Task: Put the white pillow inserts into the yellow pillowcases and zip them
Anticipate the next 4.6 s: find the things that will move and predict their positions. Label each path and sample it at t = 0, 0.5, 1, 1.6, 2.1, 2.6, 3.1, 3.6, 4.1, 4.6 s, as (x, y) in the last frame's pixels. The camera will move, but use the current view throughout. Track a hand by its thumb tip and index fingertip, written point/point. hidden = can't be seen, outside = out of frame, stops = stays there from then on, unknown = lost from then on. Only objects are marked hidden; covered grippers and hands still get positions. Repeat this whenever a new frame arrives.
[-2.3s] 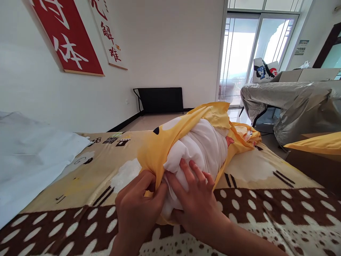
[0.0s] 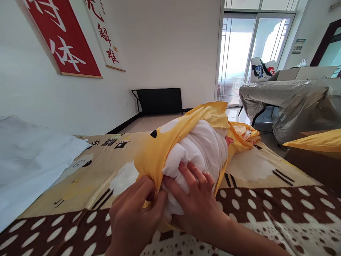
yellow cartoon-face pillowcase: (170, 138) (171, 137) (170, 136) (169, 138) (170, 142) (171, 144) (180, 147) (183, 148) (179, 143) (184, 154)
white pillow insert: (195, 153) (195, 153) (195, 153) (193, 156) (191, 162) (192, 166) (209, 160) (211, 162) (203, 167) hidden
left hand: (156, 186)/(149, 206) (156, 184)/(149, 206) (156, 182)/(150, 205) (149, 179)/(149, 186) (149, 178)/(157, 170) (154, 174)/(156, 177) (167, 193)/(171, 193) (175, 196)/(177, 195) (163, 183)/(167, 186) (184, 203)/(191, 204)
right hand: (170, 208)/(165, 179) (169, 209)/(165, 179) (168, 209)/(165, 179) (171, 206)/(168, 189) (167, 218)/(169, 218) (165, 237)/(164, 229) (180, 204)/(175, 195) (180, 201)/(179, 201) (168, 226)/(176, 229) unknown

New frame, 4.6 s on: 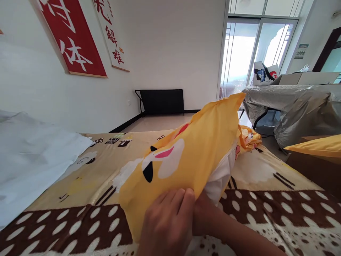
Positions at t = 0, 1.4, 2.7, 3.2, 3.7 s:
yellow cartoon-face pillowcase: (189, 153) (185, 146) (178, 150) (186, 145) (183, 144)
white pillow insert: hidden (211, 164) (195, 178) (200, 193) (199, 172)
left hand: (189, 198)/(195, 200) (171, 188)/(178, 187) (160, 204)/(154, 229) (155, 200)/(161, 214) (163, 197)/(166, 210)

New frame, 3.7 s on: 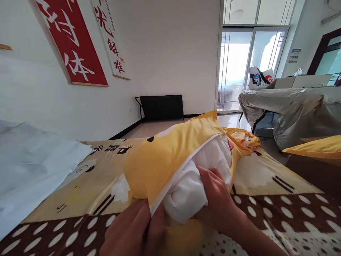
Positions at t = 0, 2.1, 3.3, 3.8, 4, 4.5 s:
yellow cartoon-face pillowcase: (178, 151) (216, 197) (202, 200) (172, 140) (174, 128) (177, 161)
white pillow insert: (194, 178) (194, 183) (171, 191) (174, 208) (151, 213) (178, 221)
right hand: (191, 203)/(192, 174) (214, 199)/(212, 216) (200, 146)/(202, 143) (215, 126)/(214, 124) (216, 121)/(213, 120) (208, 149)/(203, 149)

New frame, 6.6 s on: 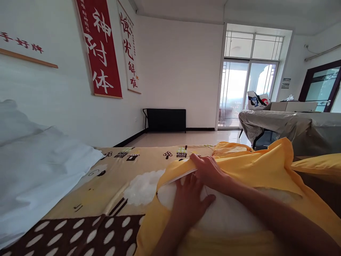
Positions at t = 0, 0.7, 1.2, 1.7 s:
yellow cartoon-face pillowcase: (234, 174) (231, 172) (217, 176) (195, 163)
white pillow insert: (221, 213) (217, 211) (221, 215) (200, 216)
left hand: (213, 195)/(207, 176) (182, 182)/(187, 171) (177, 181)/(181, 185) unknown
right hand: (199, 169)/(193, 166) (206, 177)/(199, 177) (249, 174)/(238, 167) (235, 174)/(229, 177)

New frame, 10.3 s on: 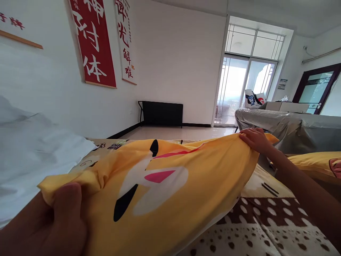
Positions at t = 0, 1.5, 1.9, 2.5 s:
yellow cartoon-face pillowcase: (165, 188) (180, 169) (179, 176) (248, 136)
white pillow insert: (205, 229) (201, 223) (180, 247) (295, 220)
right hand: (240, 135)/(239, 135) (269, 103)/(267, 114) (250, 114)/(250, 125) unknown

